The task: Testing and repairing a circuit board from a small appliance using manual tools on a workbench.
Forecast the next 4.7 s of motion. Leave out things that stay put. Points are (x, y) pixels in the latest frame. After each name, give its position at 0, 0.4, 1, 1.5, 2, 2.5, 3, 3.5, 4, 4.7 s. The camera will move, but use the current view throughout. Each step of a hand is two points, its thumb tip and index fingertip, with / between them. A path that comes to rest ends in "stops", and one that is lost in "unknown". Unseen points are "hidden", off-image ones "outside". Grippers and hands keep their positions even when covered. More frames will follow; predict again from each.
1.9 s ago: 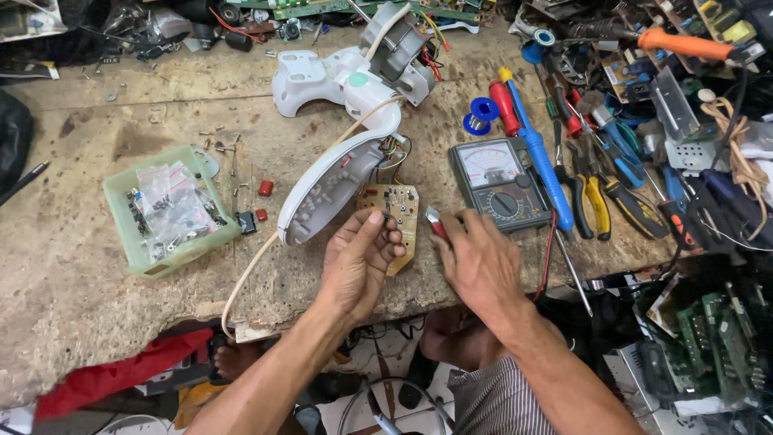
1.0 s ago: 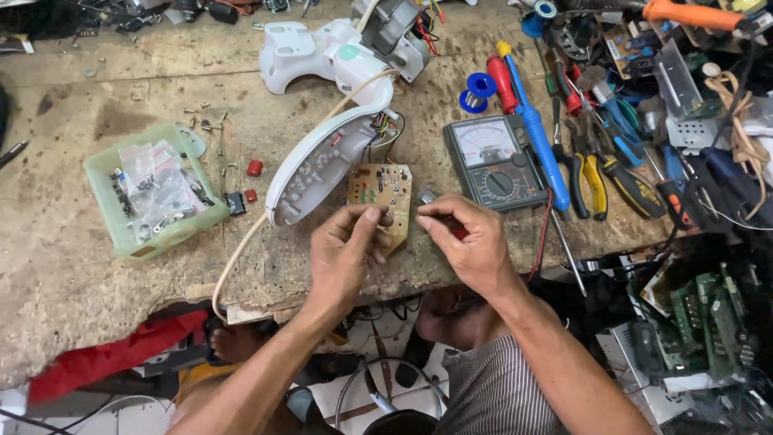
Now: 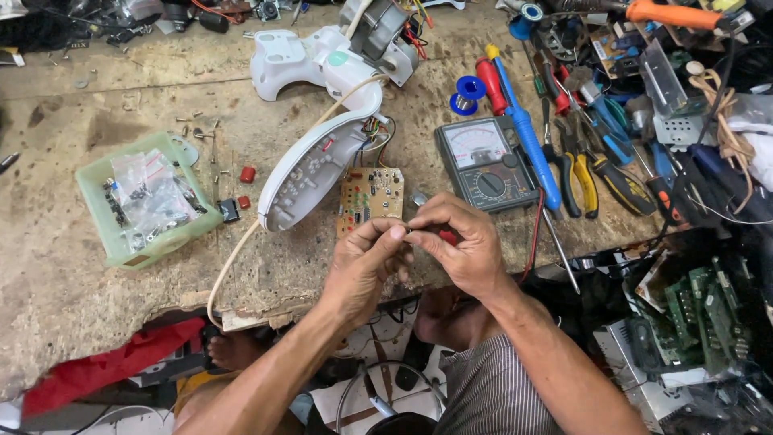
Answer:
tiny black push-button switch: (406, 230) (409, 236) (410, 237) (411, 238) (411, 241) (414, 226) (399, 230) (398, 240) stops
left hand: (401, 228)/(406, 229) (403, 231)/(408, 235) (403, 233)/(411, 237) (402, 233)/(409, 242) (404, 234)/(411, 242) (347, 232)/(345, 226) (359, 235)/(339, 196) (356, 235)/(336, 185) (358, 235)/(345, 188) (355, 233)/(345, 187)
right hand: (406, 232)/(406, 222) (409, 239)/(412, 232) (410, 241)/(414, 236) (411, 238)/(411, 235) (413, 237)/(409, 240) (415, 229)/(413, 224) (402, 233)/(397, 228) (400, 246)/(400, 245) (397, 245)/(393, 245) (395, 245)/(392, 242)

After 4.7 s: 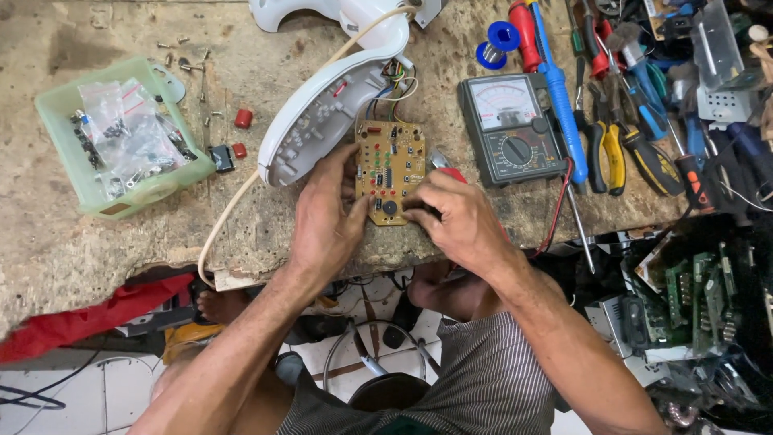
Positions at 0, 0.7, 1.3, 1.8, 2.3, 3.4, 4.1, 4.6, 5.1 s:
tiny black push-button switch: (405, 208) (405, 205) (405, 207) (404, 206) (406, 207) (429, 198) (428, 198) (432, 207) (439, 212)
left hand: (365, 195)/(356, 142) (364, 195)/(357, 144) (363, 197)/(355, 146) (364, 198)/(353, 145) (370, 201)/(353, 148) (372, 201)/(358, 149) (421, 218)/(426, 199) (422, 221)/(427, 205) (430, 222)/(438, 214)
right hand: (407, 211)/(404, 208) (410, 206)/(401, 205) (410, 207)/(405, 206) (410, 208)/(407, 208) (407, 208)/(403, 211) (432, 203)/(431, 196) (427, 200)/(428, 193) (435, 207)/(435, 202) (440, 213)/(440, 202)

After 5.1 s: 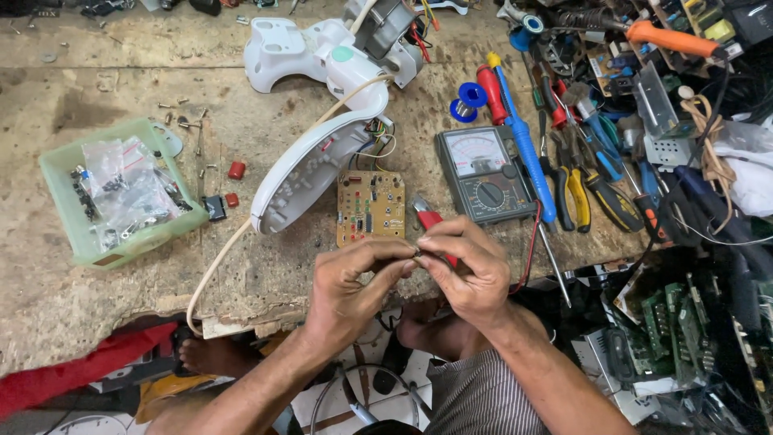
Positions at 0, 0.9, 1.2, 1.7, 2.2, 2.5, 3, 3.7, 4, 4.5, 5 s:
tiny black push-button switch: (418, 251) (421, 264) (418, 261) (407, 254) (403, 246) (403, 250) (401, 256) stops
left hand: (410, 261)/(416, 254) (416, 274)/(416, 260) (414, 266)/(412, 255) (401, 256)/(404, 248) (397, 247)/(405, 255) (397, 250)/(403, 257) (394, 255)/(403, 264) (391, 254)/(397, 265) (392, 254)/(397, 267) (387, 251)/(397, 255) (390, 254)/(401, 256)
right hand: (419, 252)/(419, 243) (422, 264)/(425, 263) (419, 259)/(421, 260) (413, 257)/(413, 258) (413, 248)/(404, 246) (414, 252)/(406, 250) (412, 258)/(401, 253) (411, 260)/(404, 256) (410, 258)/(400, 254) (401, 257)/(397, 248) (404, 253)/(398, 250)

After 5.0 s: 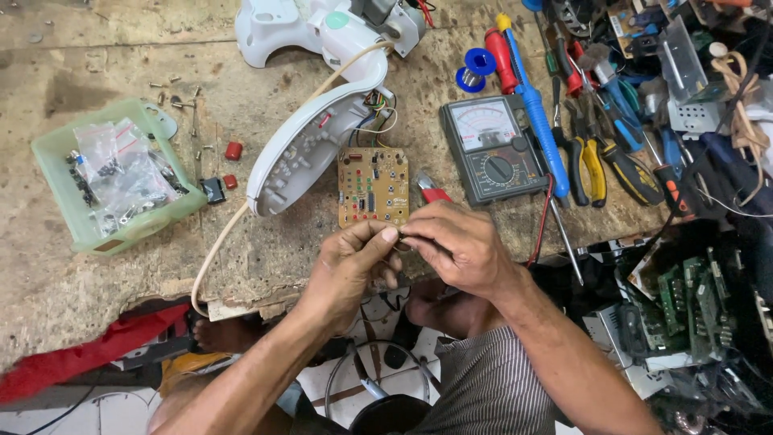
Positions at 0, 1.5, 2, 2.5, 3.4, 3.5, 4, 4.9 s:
tiny black push-button switch: (400, 234) (389, 225) (382, 230) (390, 226) stops
left hand: (394, 236)/(405, 237) (384, 233)/(390, 232) (378, 231)/(384, 232) (336, 222)/(333, 203) (344, 228)/(340, 194) stops
right hand: (408, 234)/(401, 232) (393, 226)/(389, 222) (386, 230)/(381, 224) (395, 227)/(397, 230) (386, 227)/(389, 229) stops

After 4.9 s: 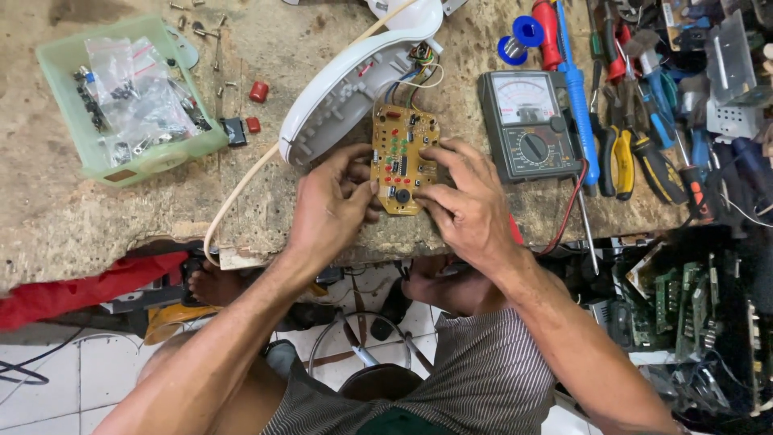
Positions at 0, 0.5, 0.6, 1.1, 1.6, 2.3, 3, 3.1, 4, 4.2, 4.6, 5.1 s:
tan circuit board: (405, 158) (407, 160) (407, 161) (406, 160) (409, 149) (423, 151) (422, 150) (421, 150) stops
left hand: (373, 187)/(370, 152) (375, 191)/(372, 153) (373, 189)/(371, 152) (375, 188)/(373, 152) (367, 176)/(360, 146) (419, 214)/(416, 190) (417, 211)/(415, 188) (416, 211)/(415, 186) (402, 194)/(409, 183) (405, 193)/(410, 185) (404, 189)/(411, 184) (400, 188)/(407, 181)
right hand: (416, 196)/(418, 198) (425, 208)/(423, 208) (425, 209)/(424, 210) (423, 211)/(421, 211) (461, 182)/(464, 154) (444, 172)/(442, 146) (439, 154)/(425, 142) (438, 154)/(417, 142) (431, 156)/(425, 122) (430, 158)/(425, 128) (425, 160)/(420, 133) (429, 158)/(421, 135)

